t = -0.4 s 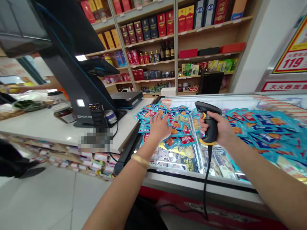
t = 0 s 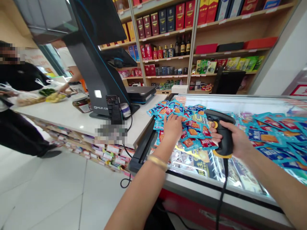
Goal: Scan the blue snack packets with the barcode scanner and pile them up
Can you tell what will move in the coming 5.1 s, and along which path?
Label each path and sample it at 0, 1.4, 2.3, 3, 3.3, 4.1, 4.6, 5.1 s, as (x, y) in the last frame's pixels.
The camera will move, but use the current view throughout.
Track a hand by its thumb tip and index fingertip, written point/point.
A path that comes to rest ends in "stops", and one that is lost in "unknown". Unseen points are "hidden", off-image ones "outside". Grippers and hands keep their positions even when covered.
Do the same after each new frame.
black and yellow barcode scanner: (223, 131) (224, 135) outside outside (283, 131) (232, 130) (233, 130) (232, 133)
blue snack packet: (175, 120) (185, 115) (242, 120) hidden hidden hidden hidden hidden
left hand: (180, 122)/(183, 118) (181, 117)/(184, 120) (233, 118)/(241, 110) (257, 133)/(252, 114) (206, 128)/(200, 116) (184, 109)/(189, 114) (189, 114)/(191, 111) (191, 115)/(193, 112)
right hand: (217, 123)/(216, 124) (218, 126)/(213, 130) outside/(305, 123) outside (278, 119)/(272, 122) (227, 122)/(224, 125) (228, 123)/(224, 125) (226, 123)/(221, 127)

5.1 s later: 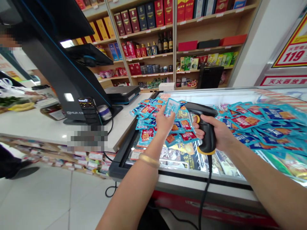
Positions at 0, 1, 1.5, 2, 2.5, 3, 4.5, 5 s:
black and yellow barcode scanner: (206, 125) (291, 119) outside (228, 115) (212, 127) (215, 125) (213, 128) outside
blue snack packet: (172, 107) (226, 109) hidden hidden hidden hidden hidden hidden
blue snack packet: hidden hidden hidden hidden (172, 124) (177, 112) (173, 112) (255, 107)
left hand: (172, 112)/(173, 109) (222, 109)/(233, 103) (251, 120)/(245, 104) (183, 122)/(176, 114) (178, 128)/(179, 125) (175, 113)/(175, 104) (172, 111)/(172, 104) (253, 112)/(262, 102)
right hand: (200, 117)/(197, 121) (286, 106)/(280, 112) outside (223, 103)/(219, 108) (205, 118)/(203, 121) (209, 117)/(206, 120) (207, 119)/(205, 124) outside

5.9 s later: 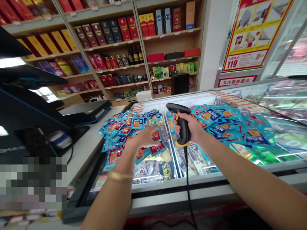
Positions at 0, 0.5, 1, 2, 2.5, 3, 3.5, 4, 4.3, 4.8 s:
black and yellow barcode scanner: (182, 123) (183, 129) (183, 130) (188, 125) (245, 117) (244, 119) (196, 149) (199, 165) (198, 169) (195, 174)
blue snack packet: (155, 135) (154, 133) (153, 121) (156, 117) (200, 113) hidden hidden hidden hidden hidden
blue snack packet: (157, 148) (157, 148) (157, 148) (157, 148) (157, 148) (157, 148) (150, 153) (142, 159) (146, 150) (148, 149)
left hand: (158, 143)/(158, 128) (153, 133)/(157, 127) (154, 121)/(153, 119) (159, 120)/(159, 114) (214, 125)/(204, 108) (191, 137)/(182, 115) (160, 153)/(165, 145) (153, 150)/(152, 148) (155, 155)/(150, 150) (157, 154)/(151, 151)
right hand: (177, 114)/(177, 119) (178, 122)/(177, 125) (177, 122)/(176, 127) (184, 116)/(183, 120) (241, 109)/(239, 112) (239, 111)/(236, 115) (191, 140)/(189, 143) (193, 157)/(190, 158) (189, 159)/(188, 162) (185, 164)/(183, 167)

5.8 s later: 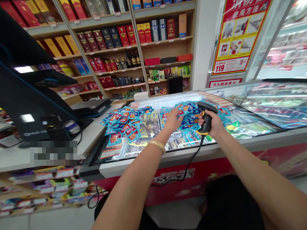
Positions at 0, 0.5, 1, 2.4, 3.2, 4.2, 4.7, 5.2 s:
black and yellow barcode scanner: (206, 117) (202, 117) (153, 132) (155, 134) (152, 139) (191, 124) (195, 125) (159, 133)
blue snack packet: hidden hidden hidden (130, 133) (130, 129) (175, 134) hidden hidden
left hand: (183, 118)/(181, 109) (170, 123)/(167, 112) (146, 141)/(142, 131) (132, 131)/(134, 134) (125, 130)/(129, 130) (181, 141)/(178, 128) (181, 133)/(176, 119) (140, 137)/(137, 130)
right hand: (203, 111)/(203, 114) (199, 111)/(198, 115) (149, 126)/(150, 128) (150, 128)/(150, 131) (146, 133)/(146, 135) (187, 118)/(187, 121) (191, 118)/(190, 121) (155, 126)/(156, 129)

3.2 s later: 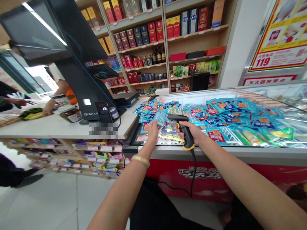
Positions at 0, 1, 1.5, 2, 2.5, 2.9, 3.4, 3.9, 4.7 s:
black and yellow barcode scanner: (184, 130) (229, 120) (234, 121) (191, 125) (190, 130) (189, 131) (189, 131) (189, 130) (238, 123)
blue snack packet: (161, 118) (205, 129) hidden hidden hidden hidden hidden hidden hidden
blue snack packet: hidden hidden hidden hidden (160, 122) (164, 119) (164, 119) (165, 119) (217, 123)
left hand: (157, 118)/(159, 119) (213, 137)/(208, 123) (212, 129)/(207, 114) (168, 127)/(164, 121) (165, 125)/(167, 121) (163, 123)/(165, 120) (159, 120)/(157, 121) (160, 120)/(158, 120) (217, 130)/(218, 120)
right hand: (178, 123)/(177, 125) (224, 113)/(223, 116) (229, 113)/(228, 116) (187, 118)/(188, 121) (185, 122)/(184, 126) (184, 124)/(183, 127) (183, 123)/(184, 126) (184, 123)/(184, 127) (233, 114)/(233, 118)

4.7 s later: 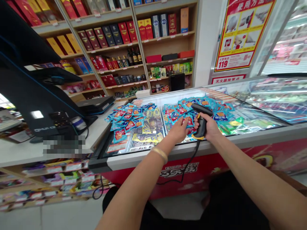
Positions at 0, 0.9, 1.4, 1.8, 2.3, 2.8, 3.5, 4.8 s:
black and yellow barcode scanner: (201, 120) (161, 129) (161, 129) (158, 133) (157, 138) (158, 137) (203, 117) (166, 129)
blue snack packet: (120, 135) (120, 136) (133, 129) (132, 128) (131, 127) (132, 127) (185, 119) hidden
left hand: (188, 128)/(188, 119) (131, 133)/(120, 128) (136, 131)/(136, 126) unknown
right hand: (197, 113)/(198, 116) (157, 122)/(159, 125) (157, 122)/(158, 125) (153, 127)/(153, 131) (150, 131)/(151, 136) (151, 129)/(151, 135) (201, 109)/(199, 113) (161, 122)/(162, 125)

